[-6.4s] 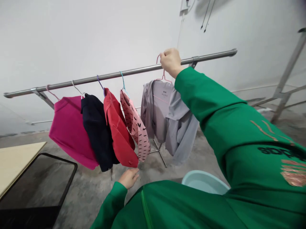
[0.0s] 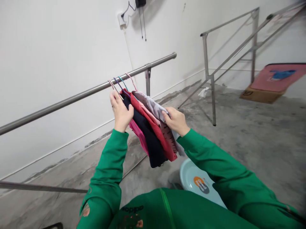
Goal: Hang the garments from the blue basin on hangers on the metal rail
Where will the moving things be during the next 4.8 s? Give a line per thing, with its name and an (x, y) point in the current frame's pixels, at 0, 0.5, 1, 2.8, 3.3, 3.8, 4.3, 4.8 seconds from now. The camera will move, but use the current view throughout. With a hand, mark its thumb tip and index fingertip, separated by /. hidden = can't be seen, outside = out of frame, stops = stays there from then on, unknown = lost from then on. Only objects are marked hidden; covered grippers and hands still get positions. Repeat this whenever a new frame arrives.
light grey shirt: (157, 112) (158, 116) (164, 114) (230, 172) (206, 180) (195, 184) stops
pink garment with black dashes: (165, 130) (146, 116) (146, 116) (146, 116) (146, 116) (146, 116) (155, 115) (156, 131)
red garment: (155, 128) (145, 118) stops
navy garment: (149, 137) (128, 127) stops
magenta garment: (137, 132) (126, 122) stops
left hand: (134, 107)/(120, 91) (159, 110)/(158, 109) unknown
right hand: (163, 112)/(162, 111) (167, 118)/(167, 110) (165, 125)/(166, 111) (221, 167)/(218, 150) unknown

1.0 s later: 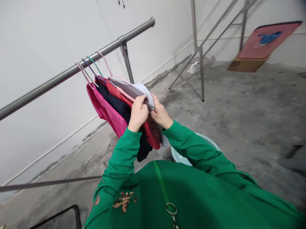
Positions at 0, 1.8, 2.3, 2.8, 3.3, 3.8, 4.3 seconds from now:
light grey shirt: (142, 97) (199, 144) (185, 153) (179, 157) stops
pink garment with black dashes: (154, 130) (154, 130) (154, 130) (154, 130) (137, 99) (141, 116) (142, 124)
right hand: (148, 108)/(148, 93) (196, 140)/(195, 124) unknown

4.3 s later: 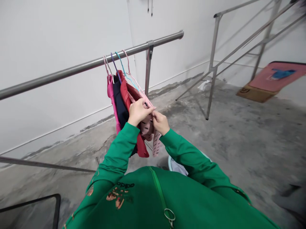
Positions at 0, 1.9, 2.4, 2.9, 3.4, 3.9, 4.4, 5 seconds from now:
pink garment with black dashes: (150, 126) (298, 173) (234, 170) (178, 166) stops
red garment: (131, 102) (131, 102) (131, 102) (131, 102) (141, 105) (145, 118) (137, 124) (136, 124)
light pink hanger: (130, 74) (130, 74) (130, 74) (130, 74) (130, 74) (130, 74) (131, 87) (134, 82)
turquoise hanger: (126, 75) (126, 75) (126, 75) (126, 75) (126, 75) (126, 75) (129, 87) (131, 82)
purple hanger: (118, 73) (118, 73) (118, 73) (118, 73) (118, 73) (118, 73) (121, 85) (119, 86)

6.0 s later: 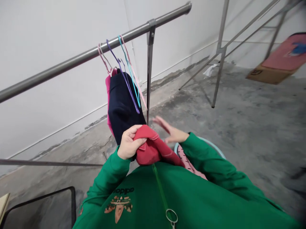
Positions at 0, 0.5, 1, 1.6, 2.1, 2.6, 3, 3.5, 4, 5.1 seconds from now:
red garment: (154, 148) (193, 124) outside (300, 126) (208, 147) stops
navy garment: (123, 108) (123, 108) (123, 108) (123, 108) (123, 108) (123, 108) (133, 114) (139, 113) (135, 115) (133, 108)
left hand: (148, 137)/(146, 128) (172, 155)/(173, 125) (264, 135)/(262, 135) (192, 138)/(192, 137) (169, 151)/(168, 151) (154, 137)/(157, 137) (137, 119)/(130, 106) (131, 95)/(120, 90) (132, 106)/(126, 95) (121, 115)/(116, 105)
right hand: (162, 144)/(154, 119) (201, 129)/(187, 128) outside outside (207, 160)/(215, 160) (184, 144)/(184, 140) (135, 133)/(137, 118) (149, 121)/(145, 121) (141, 122)/(136, 116) (126, 125)/(127, 105)

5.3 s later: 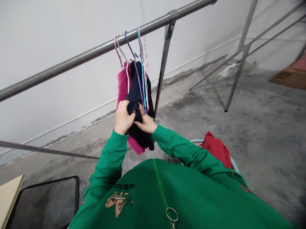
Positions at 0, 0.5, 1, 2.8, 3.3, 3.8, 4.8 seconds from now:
navy garment: (141, 105) (138, 107) (135, 109) (188, 128) (223, 143) (250, 155) (213, 157)
white hanger: (128, 75) (128, 75) (122, 78) (140, 80) stops
left hand: (132, 112)/(131, 105) (134, 114)/(130, 105) (118, 114)/(116, 104) (179, 137)/(184, 130) (211, 156)/(217, 146) (173, 149)/(169, 149) (134, 114)/(132, 112)
right hand: (135, 123)/(136, 102) (134, 123)/(135, 103) (135, 124)/(135, 105) (216, 145)/(199, 111) unknown

